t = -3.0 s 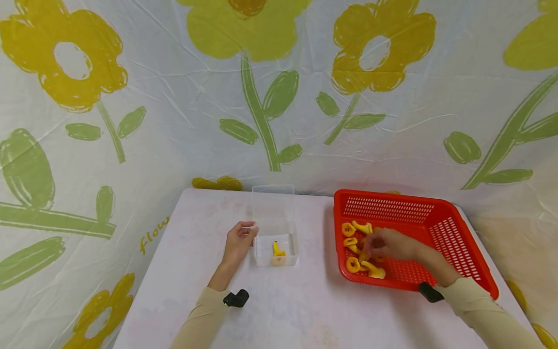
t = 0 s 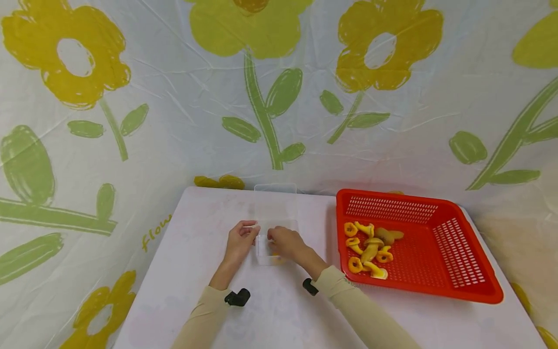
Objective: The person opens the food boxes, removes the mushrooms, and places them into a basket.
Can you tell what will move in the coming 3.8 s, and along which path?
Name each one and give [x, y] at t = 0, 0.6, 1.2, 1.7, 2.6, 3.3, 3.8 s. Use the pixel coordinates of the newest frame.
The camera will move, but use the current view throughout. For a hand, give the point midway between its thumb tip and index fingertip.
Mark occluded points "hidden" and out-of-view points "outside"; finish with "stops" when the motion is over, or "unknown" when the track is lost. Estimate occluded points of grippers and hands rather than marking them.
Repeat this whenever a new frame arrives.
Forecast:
yellow toy mushroom: [276, 255] [274, 250] [275, 248] [289, 242] [338, 235] [367, 241] [359, 255]
right hand: [279, 242] [278, 244] [283, 237] [299, 228] [345, 220] [369, 228] [365, 241]

